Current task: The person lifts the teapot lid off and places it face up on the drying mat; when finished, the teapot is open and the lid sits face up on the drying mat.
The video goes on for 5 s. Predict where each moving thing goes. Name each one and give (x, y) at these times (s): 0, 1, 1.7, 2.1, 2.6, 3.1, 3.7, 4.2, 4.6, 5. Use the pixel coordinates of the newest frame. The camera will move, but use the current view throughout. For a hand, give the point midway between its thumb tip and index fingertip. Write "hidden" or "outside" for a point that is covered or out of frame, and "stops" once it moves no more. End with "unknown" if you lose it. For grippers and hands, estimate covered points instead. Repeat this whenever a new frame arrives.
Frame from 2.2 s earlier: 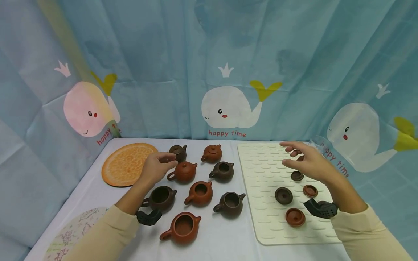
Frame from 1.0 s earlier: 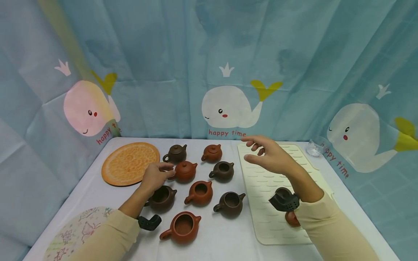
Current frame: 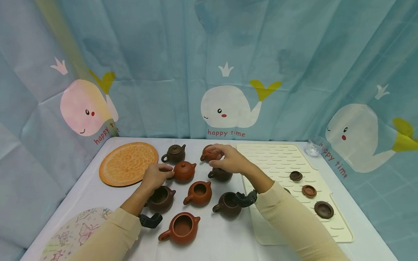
red clay teapot lid: (184, 166) (184, 166) (183, 165) (183, 165) (182, 166) (182, 164) (184, 160) (188, 159) (191, 158) (193, 159)
right hand: (203, 158) (183, 164) (178, 166) (177, 167) (176, 165) (179, 161) (183, 161) (187, 154) (190, 155) (192, 157)

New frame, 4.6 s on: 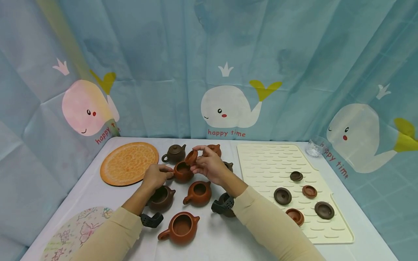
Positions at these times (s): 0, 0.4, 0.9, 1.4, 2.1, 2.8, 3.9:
red clay teapot lid: (191, 158) (193, 159) (198, 157) (210, 157) (246, 151) (267, 153) (274, 166)
right hand: (190, 155) (192, 156) (195, 156) (209, 151) (242, 149) (263, 153) (271, 166)

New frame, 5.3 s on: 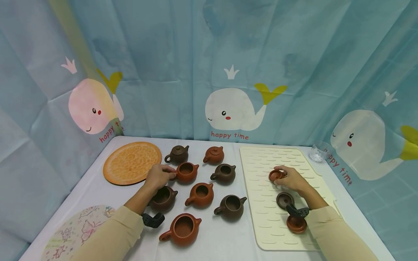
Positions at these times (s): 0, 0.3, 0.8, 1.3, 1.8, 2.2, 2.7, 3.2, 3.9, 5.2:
left hand: (170, 174) (170, 173) (168, 168) (169, 167) (175, 164) (184, 157) (195, 153) (199, 152) (203, 155) (203, 157)
right hand: (272, 177) (274, 172) (273, 161) (264, 157) (254, 153) (241, 149) (226, 146) (219, 146) (211, 150) (210, 149)

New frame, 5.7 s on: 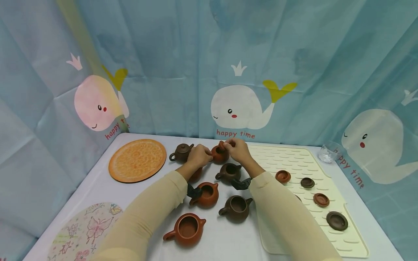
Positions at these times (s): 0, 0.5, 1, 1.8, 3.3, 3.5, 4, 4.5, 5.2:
small red clay teapot lid: (222, 146) (231, 141) (242, 141) (256, 139) (294, 152) (295, 155) (295, 162) stops
right hand: (221, 144) (230, 141) (241, 138) (255, 138) (289, 151) (290, 154) (291, 162) (291, 165) (293, 165)

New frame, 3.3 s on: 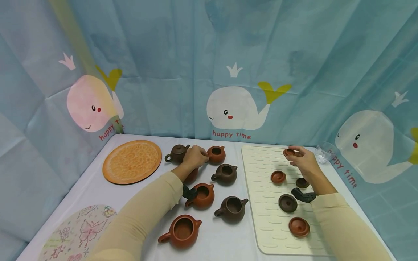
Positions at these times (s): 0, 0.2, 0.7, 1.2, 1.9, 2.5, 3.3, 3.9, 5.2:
small red clay teapot lid: (289, 152) (290, 156) (290, 162) (290, 164) stops
left hand: (204, 158) (204, 158) (204, 158) (204, 158) (204, 158) (203, 157) (194, 149) (170, 150) (157, 156)
right hand: (284, 151) (285, 155) (286, 163) (287, 165) (288, 166) (291, 163) (290, 155) (276, 147) (228, 143)

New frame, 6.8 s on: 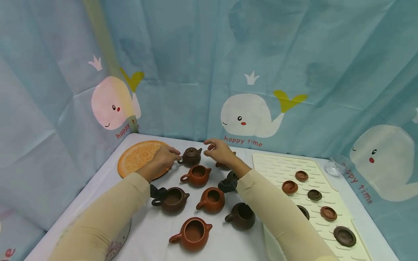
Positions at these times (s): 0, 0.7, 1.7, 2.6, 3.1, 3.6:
dark brown teapot lid: (191, 152) (191, 152) (190, 151) (190, 151) (193, 145) (197, 141)
right hand: (198, 148) (190, 145) (187, 150) (187, 149) (192, 145) (196, 143)

